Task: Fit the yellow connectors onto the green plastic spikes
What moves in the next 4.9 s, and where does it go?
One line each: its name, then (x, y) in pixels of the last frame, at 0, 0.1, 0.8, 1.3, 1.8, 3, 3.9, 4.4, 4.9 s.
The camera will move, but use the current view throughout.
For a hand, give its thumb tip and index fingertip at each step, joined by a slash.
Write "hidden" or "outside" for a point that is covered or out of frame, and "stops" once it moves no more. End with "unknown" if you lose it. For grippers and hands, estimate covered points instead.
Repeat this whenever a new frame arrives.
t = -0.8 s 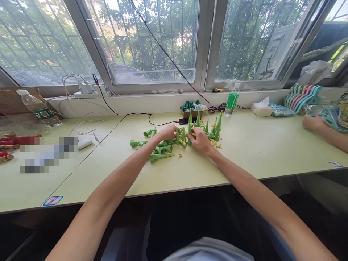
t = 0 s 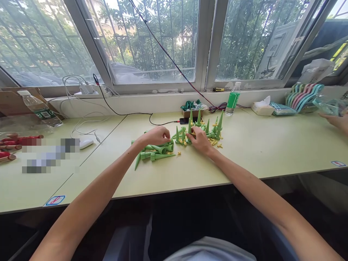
bunch of green plastic spikes: (158, 151) (158, 150) (158, 150) (158, 150) (158, 150) (150, 149) (168, 148) (172, 147) (175, 146)
green plastic spike: (138, 160) (138, 160) (138, 160) (138, 160) (138, 160) (138, 160) (134, 171) (140, 166) (144, 161)
left hand: (169, 140)/(168, 141) (170, 142)/(169, 143) (181, 134)/(178, 135) (178, 130)/(177, 130) (162, 117)/(161, 122) (153, 142)/(154, 136) (163, 160)/(165, 146) (168, 150)/(169, 144) (184, 147)/(179, 147)
right hand: (187, 134)/(190, 135) (187, 134)/(191, 135) (186, 133)/(188, 136) (182, 129)/(183, 132) (183, 129)/(184, 125) (156, 161)/(156, 148) (182, 153)/(179, 145) (185, 151)/(182, 145) (185, 148)/(184, 144)

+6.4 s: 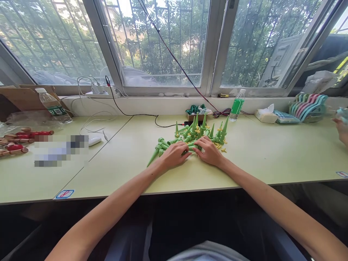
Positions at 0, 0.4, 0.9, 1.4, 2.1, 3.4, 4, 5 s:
left hand: (191, 152)/(188, 154) (192, 155)/(188, 155) (198, 164)/(190, 159) (191, 148)/(184, 154) (196, 154)/(192, 151) (192, 146)/(187, 149) (193, 148)/(190, 146) (191, 150)/(190, 149)
right hand: (194, 148)/(193, 147) (199, 141)/(198, 142) (210, 141)/(210, 143) (208, 144)/(207, 145) (208, 143)/(209, 145) (200, 144)/(199, 146) (199, 145)/(196, 146) (196, 150)/(193, 151)

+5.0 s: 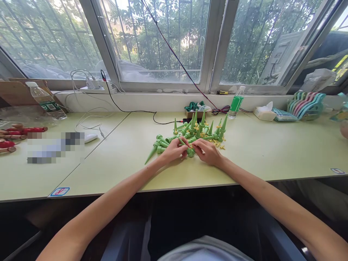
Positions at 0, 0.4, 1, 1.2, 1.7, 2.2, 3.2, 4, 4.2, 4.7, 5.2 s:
left hand: (190, 147)/(188, 146) (189, 146)/(188, 146) (187, 145)/(187, 145) (187, 147)/(187, 146) (190, 147)/(189, 145) (189, 148)/(190, 147) (183, 135)/(189, 144) (191, 144)/(191, 137) (193, 146)/(191, 139) stops
right hand: (195, 148)/(191, 148) (195, 146)/(192, 147) (193, 147)/(192, 146) (193, 148)/(192, 148) (192, 148)/(188, 145) (192, 148)/(191, 149) (193, 145)/(196, 150) (195, 145)/(196, 147) (195, 145)/(196, 148) (195, 145)/(200, 151) (195, 145)/(201, 151)

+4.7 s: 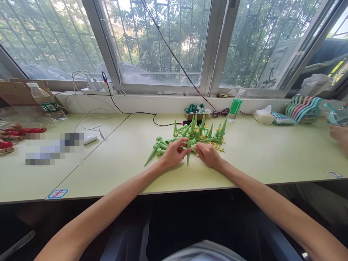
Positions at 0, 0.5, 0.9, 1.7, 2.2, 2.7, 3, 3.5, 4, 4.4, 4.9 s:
green plastic spike: (189, 154) (189, 153) (188, 153) (187, 149) (190, 148) stops
left hand: (191, 150)/(189, 143) (192, 150)/(190, 142) (191, 148)/(190, 141) (193, 158)/(194, 142) (192, 158)/(195, 144) (190, 155)/(194, 146) stops
right hand: (195, 148)/(199, 153) (195, 147)/(200, 154) (191, 152)/(197, 153) (192, 152)/(197, 157) (191, 154)/(195, 159) (192, 153)/(195, 159) (192, 153)/(195, 159) (192, 153)/(197, 159) (191, 150)/(197, 159) stops

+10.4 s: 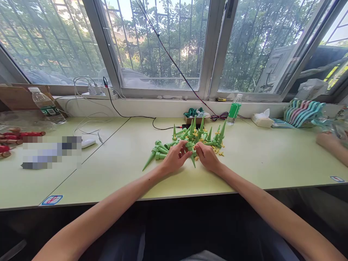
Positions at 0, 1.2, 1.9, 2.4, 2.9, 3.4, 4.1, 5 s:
green plastic spike: (192, 155) (192, 152) (192, 147) (191, 151) (191, 148) (191, 149) (193, 150) (193, 155)
left hand: (192, 152)/(189, 146) (190, 154)/(190, 153) (187, 147)/(186, 157) (187, 147)/(186, 163) (192, 153)/(185, 158) (191, 156)/(193, 151) (189, 147)/(189, 160) (192, 152)/(186, 161)

